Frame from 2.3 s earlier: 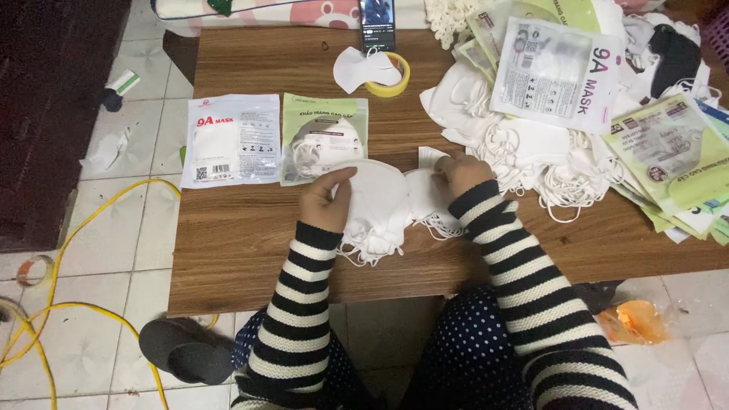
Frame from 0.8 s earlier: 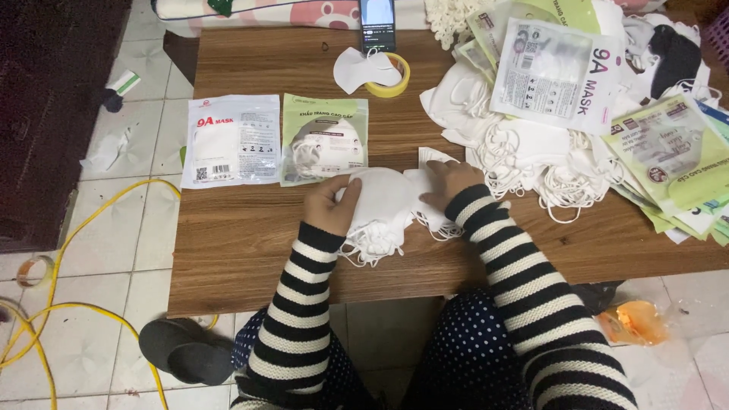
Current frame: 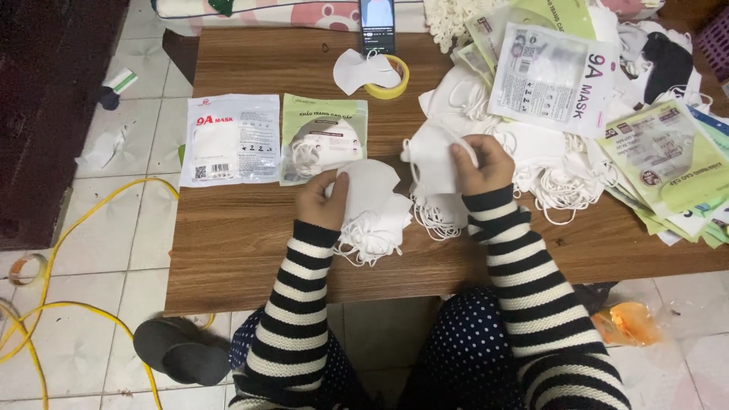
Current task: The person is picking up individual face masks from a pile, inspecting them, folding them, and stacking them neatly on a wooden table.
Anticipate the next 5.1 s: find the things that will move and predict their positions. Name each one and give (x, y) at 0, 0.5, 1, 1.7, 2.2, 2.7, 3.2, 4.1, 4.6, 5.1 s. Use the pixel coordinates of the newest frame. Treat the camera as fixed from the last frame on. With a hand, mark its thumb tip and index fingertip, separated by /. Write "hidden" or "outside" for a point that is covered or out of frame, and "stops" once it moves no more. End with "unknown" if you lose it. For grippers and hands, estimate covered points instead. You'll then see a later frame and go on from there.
white face mask: (435, 158) (391, 210) (383, 200) (388, 210) (380, 198) (372, 196) (367, 189) hidden hidden hidden
white face mask: hidden hidden (443, 184) (435, 186) (438, 183) (425, 191) (403, 219) (387, 217) stops
left hand: (343, 175)/(345, 173) (368, 184)/(376, 186) (360, 182)/(365, 180) (359, 192)/(369, 184) (355, 182)/(359, 178) (353, 177)/(354, 176) (353, 175)/(358, 177) (367, 192)/(365, 193) stops
right hand: (455, 143)/(460, 141) (396, 188)/(400, 182) (448, 181)/(454, 166) (436, 187)/(445, 164) (448, 152)/(449, 147) (428, 168)/(428, 161) (411, 186)/(416, 174) (426, 190)/(438, 156) stops

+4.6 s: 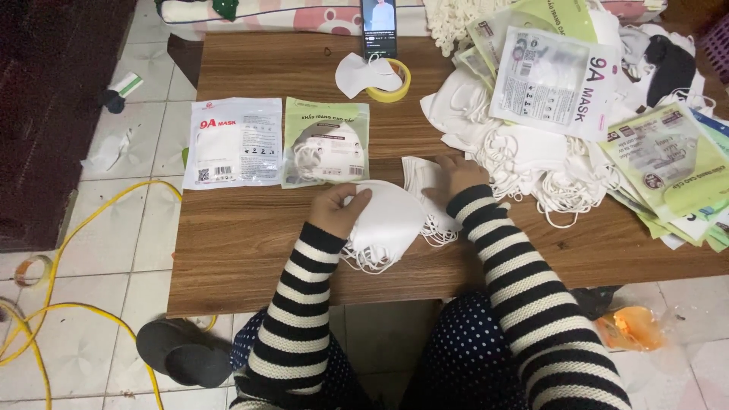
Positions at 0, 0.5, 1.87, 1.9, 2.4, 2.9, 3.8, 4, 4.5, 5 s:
white face mask: (387, 219) (386, 218) (379, 216) (379, 216) (374, 207) hidden hidden hidden hidden hidden
white face mask: (433, 189) (433, 189) (432, 191) (432, 191) (424, 214) (395, 226) (377, 200) (377, 199) (362, 190) hidden
white face mask: hidden hidden hidden hidden hidden hidden (434, 189) (434, 188) (435, 168) (393, 217)
left hand: (365, 193)/(365, 195) (365, 193)/(365, 195) (364, 191)/(363, 194) (363, 190)/(363, 194) (367, 188)/(366, 185) (381, 193)/(384, 194) (349, 182)/(352, 181) (347, 181)/(353, 181) (336, 171)/(342, 169) (379, 193)/(380, 190)
right hand: (425, 191)/(437, 156) (426, 192)/(440, 160) (431, 184)/(440, 166) (431, 181)/(439, 166) (423, 182)/(421, 173) (390, 200)/(391, 177) (427, 193)/(440, 160) (436, 189)/(441, 163) (468, 142)/(470, 138) (391, 200)/(390, 180)

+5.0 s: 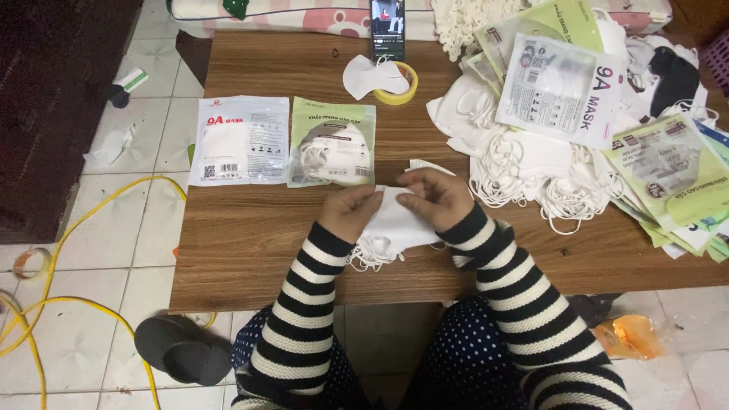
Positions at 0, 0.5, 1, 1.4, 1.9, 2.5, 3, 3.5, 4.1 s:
white face mask: (398, 220) (396, 220) (397, 221) (397, 222) (393, 218) (386, 206) (386, 211) (388, 211) (370, 196)
left hand: (385, 195)/(385, 192) (379, 194)/(387, 194) (385, 196)/(389, 193) (384, 194)/(389, 192) (370, 189)/(373, 186) (351, 186)/(357, 183) (365, 190)/(371, 184) (380, 194)/(383, 188) (342, 175)/(349, 171)
right hand: (397, 202)/(396, 182) (397, 201)/(403, 179) (395, 200)/(398, 181) (398, 198)/(403, 179) (404, 192)/(400, 178) (417, 201)/(413, 195) (402, 209)/(404, 201) (401, 207)/(405, 205) (427, 200)/(440, 165)

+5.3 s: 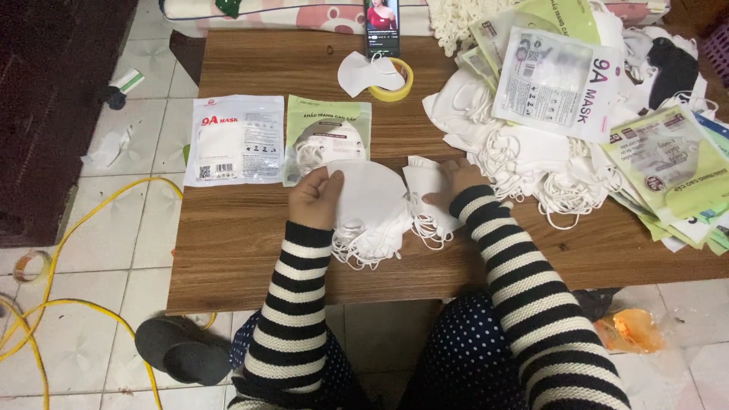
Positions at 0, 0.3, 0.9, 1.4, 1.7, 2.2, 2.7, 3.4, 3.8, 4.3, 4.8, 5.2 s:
small stack of white face masks: (431, 197) (431, 197) (438, 204) (438, 179) (448, 186) (447, 200) (446, 206) (446, 197) stops
white face mask: hidden hidden hidden hidden hidden hidden hidden (447, 192) (447, 192) (444, 193) (423, 190) (388, 213)
left hand: (337, 172)/(344, 168) (340, 172)/(346, 169) (338, 172)/(343, 168) (337, 172)/(343, 168) (336, 173)/(341, 169) (337, 172)/(343, 168) (324, 168)/(330, 163) (322, 170)/(327, 165) (326, 172)/(331, 166) (330, 171)/(335, 166) (334, 172)/(338, 168) (356, 179)/(360, 175)
right hand: (425, 197)/(443, 169) (424, 197)/(442, 160) (442, 189)/(442, 174) (447, 179)/(453, 179) (458, 190)/(468, 188) (469, 182)/(462, 177) (455, 199)/(459, 170) (461, 179)/(464, 170) (458, 180)/(458, 172) (457, 178)/(459, 178) (433, 169)/(432, 159) (394, 184)/(393, 179)

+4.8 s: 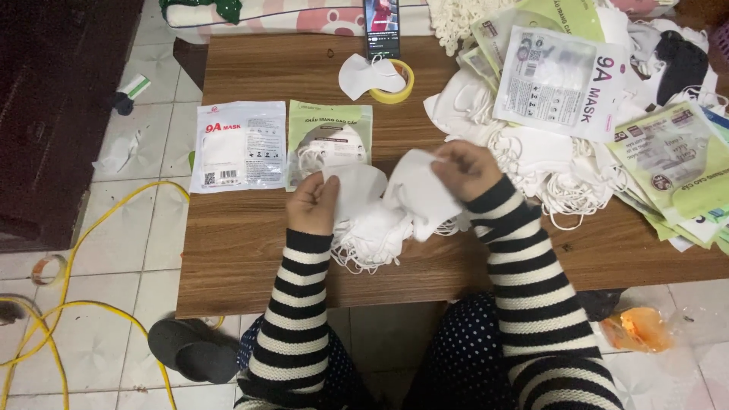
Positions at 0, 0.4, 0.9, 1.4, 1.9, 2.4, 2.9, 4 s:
white face mask: (423, 194) (387, 217) (380, 213) (381, 208) (381, 208) (380, 208) (380, 207) hidden
white face mask: hidden hidden hidden (442, 192) (442, 192) (442, 192) (443, 192) (388, 222)
left hand: (333, 177)/(337, 172) (355, 184)/(359, 179) (355, 186)/(361, 180) (346, 187)/(341, 156) (345, 183)/(352, 168) (345, 185)/(353, 172) (345, 186)/(354, 172) (374, 191)/(375, 185)
right hand: (432, 173)/(431, 162) (393, 188)/(392, 182) (386, 190)/(391, 183) (438, 180)/(438, 165) (439, 192)/(444, 163) (454, 188)/(444, 160) (458, 183)/(451, 163) (385, 197)/(384, 177)

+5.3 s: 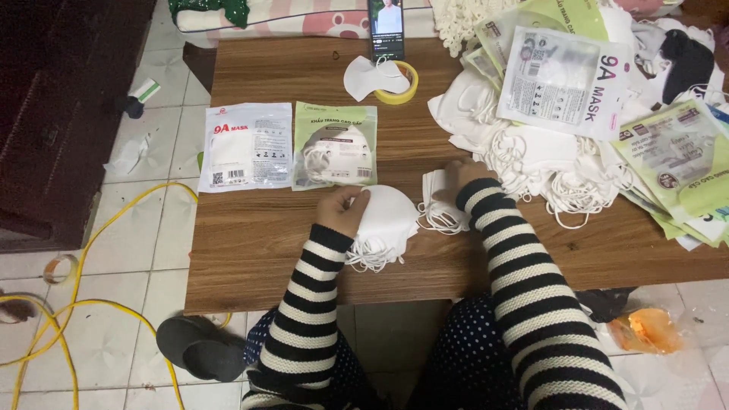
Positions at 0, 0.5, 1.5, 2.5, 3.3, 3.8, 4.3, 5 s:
white face mask: (447, 195) (445, 194) (395, 216) (388, 212) (375, 197) (373, 197) hidden hidden
white face mask: hidden hidden hidden hidden (448, 195) (450, 186) (405, 221) (398, 224)
left hand: (367, 193)/(368, 193) (363, 187)/(363, 187) (377, 188)/(381, 189) (377, 189)/(375, 184) (349, 179)/(352, 173) (348, 178)/(351, 172) (363, 186)/(368, 182) (381, 193)/(383, 187)
right hand: (436, 194)/(450, 171) (434, 196)/(444, 184) (392, 202)/(390, 189) (393, 193)/(398, 177) (449, 193)/(452, 168) (461, 161)/(459, 151) (402, 197)/(405, 185) (390, 198)/(392, 190)

